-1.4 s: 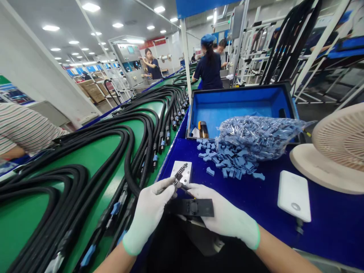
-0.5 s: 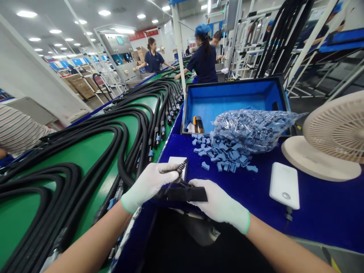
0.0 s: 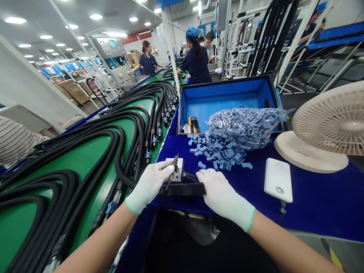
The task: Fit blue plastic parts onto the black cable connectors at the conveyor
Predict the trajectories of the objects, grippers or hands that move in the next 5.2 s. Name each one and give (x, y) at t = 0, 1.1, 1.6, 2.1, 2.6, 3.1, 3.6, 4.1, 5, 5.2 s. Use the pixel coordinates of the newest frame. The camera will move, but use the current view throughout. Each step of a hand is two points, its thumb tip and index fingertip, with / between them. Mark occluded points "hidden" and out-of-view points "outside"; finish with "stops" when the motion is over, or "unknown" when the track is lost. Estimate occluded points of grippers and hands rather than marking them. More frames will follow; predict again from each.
black corrugated cable with connector: (121, 173) (107, 187) (92, 130) (125, 121) (126, 116) (75, 160) (106, 161) hidden hidden hidden
black corrugated cable with connector: hidden hidden hidden hidden hidden hidden hidden (18, 168) (92, 155) (100, 181)
yellow and black pliers: (192, 177) (200, 187) stops
blue plastic clip: hidden hidden hidden (187, 165) (162, 164) (74, 236) (97, 241) hidden hidden hidden
left hand: (176, 166)/(181, 164) (177, 193)/(174, 177) (139, 157)/(141, 154) (161, 150)/(160, 149) (163, 151)/(163, 152) (87, 195)/(92, 193) (79, 224)/(78, 218) unknown
right hand: (204, 190)/(197, 183) (184, 196)/(185, 180) (200, 170)/(198, 168) (185, 169)/(181, 166) (160, 171)/(169, 171) (165, 172)/(165, 174) (165, 173)/(165, 175) (124, 251)/(117, 215) (171, 209)/(164, 201) (183, 211)/(175, 206)

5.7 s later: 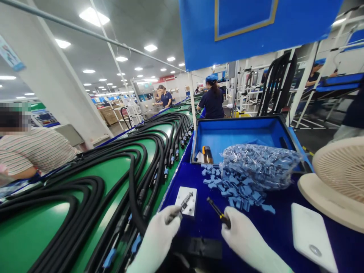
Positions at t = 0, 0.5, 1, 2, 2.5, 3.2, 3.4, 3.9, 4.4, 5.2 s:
black corrugated cable with connector: (134, 209) (144, 196) (144, 195) (151, 190) (153, 195) (136, 199) (137, 190) (146, 134) (157, 135) (122, 181)
yellow and black pliers: (220, 213) (195, 214) (194, 214) (202, 219) (221, 217) stops
blue plastic clip: hidden hidden hidden hidden hidden hidden hidden hidden (186, 191) (94, 247)
left hand: (183, 217)/(184, 207) (185, 209)/(187, 204) (182, 210)/(189, 205) (195, 197)/(196, 191) (199, 218)/(206, 208) (202, 226)/(201, 221) (169, 210)/(174, 210) (179, 173)/(178, 170) (183, 175)/(182, 179) (117, 211)/(117, 206)
right hand: (228, 228)/(226, 228) (202, 238)/(190, 234) (208, 241)/(193, 231) (214, 229)/(208, 224) (208, 234)/(205, 214) (209, 233)/(209, 214) (205, 254)/(197, 236) (225, 197)/(224, 198) (187, 196)/(188, 198) (180, 200)/(180, 200)

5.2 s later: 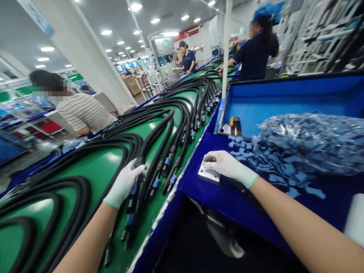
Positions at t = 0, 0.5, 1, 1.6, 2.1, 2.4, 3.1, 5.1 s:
black corrugated cable with connector: (149, 140) (151, 158) hidden hidden hidden hidden hidden hidden
black corrugated cable with connector: hidden (119, 168) (139, 146) (159, 157) (167, 151) (168, 150) (172, 152) (175, 108)
yellow and black pliers: (250, 187) (250, 187) (250, 187) (243, 185) (231, 182) (229, 183) (225, 179) (256, 192)
blue plastic clip: (134, 188) (123, 216) hidden hidden hidden hidden hidden hidden
left hand: (147, 165)/(147, 162) (123, 196)/(122, 190) unknown
right hand: (206, 165)/(205, 165) (202, 169)/(200, 169) (182, 235)/(173, 211) (255, 197)/(255, 198) (227, 197)/(212, 181) (227, 199)/(216, 189) (232, 192)/(232, 193) (241, 156)/(242, 156)

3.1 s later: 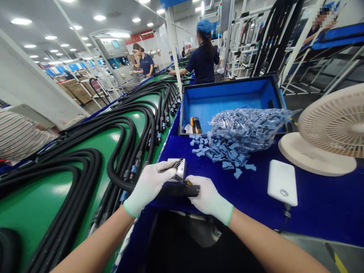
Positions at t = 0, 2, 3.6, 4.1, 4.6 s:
black corrugated cable with connector: (111, 173) (105, 123) (93, 172) (93, 172) hidden
black corrugated cable with connector: hidden hidden hidden outside (85, 177)
yellow and black pliers: (184, 181) (204, 186) stops
left hand: (176, 168)/(180, 162) (148, 156)/(148, 154) (57, 266)/(62, 254) outside (103, 202)/(94, 186)
right hand: (191, 191)/(191, 192) (198, 154)/(200, 153) (168, 172)/(167, 173) (152, 190)/(151, 188) (160, 243)/(147, 224)

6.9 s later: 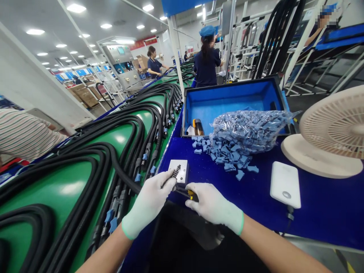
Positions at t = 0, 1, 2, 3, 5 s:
black corrugated cable with connector: (118, 168) (120, 172) (113, 169) (126, 122) hidden
yellow and black pliers: (187, 193) (225, 181) stops
left hand: (175, 177)/(177, 170) (180, 190)/(187, 185) (179, 192)/(183, 191) (168, 149)/(166, 147) (88, 195)/(85, 188)
right hand: (189, 202)/(188, 197) (191, 202)/(187, 178) (196, 196)/(198, 179) (176, 162)/(178, 163) (130, 270)/(119, 246)

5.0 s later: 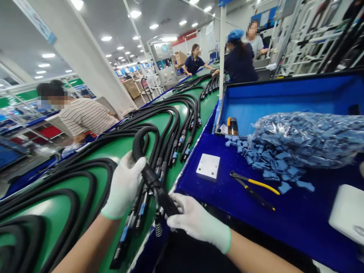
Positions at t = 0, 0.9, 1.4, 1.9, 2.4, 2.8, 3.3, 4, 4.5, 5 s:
black corrugated cable with connector: (138, 138) (160, 160) (161, 159) (163, 157) (163, 157) (166, 158) (165, 165) (173, 128) (177, 106) (185, 108)
yellow and black pliers: (253, 187) (224, 183) (218, 183) (223, 181) (236, 182) (251, 183) stops
blue plastic clip: hidden hidden hidden hidden hidden hidden hidden hidden (279, 189) (220, 163)
left hand: (146, 163)/(143, 157) (201, 174)/(198, 169) (204, 176)/(205, 170) (212, 165)/(218, 165) (216, 162)/(217, 159) (220, 181)/(227, 175) (217, 184)/(222, 158) unknown
right hand: (172, 229)/(163, 209) (238, 196)/(231, 196) (217, 195)/(210, 193) (224, 193)/(219, 187) unknown

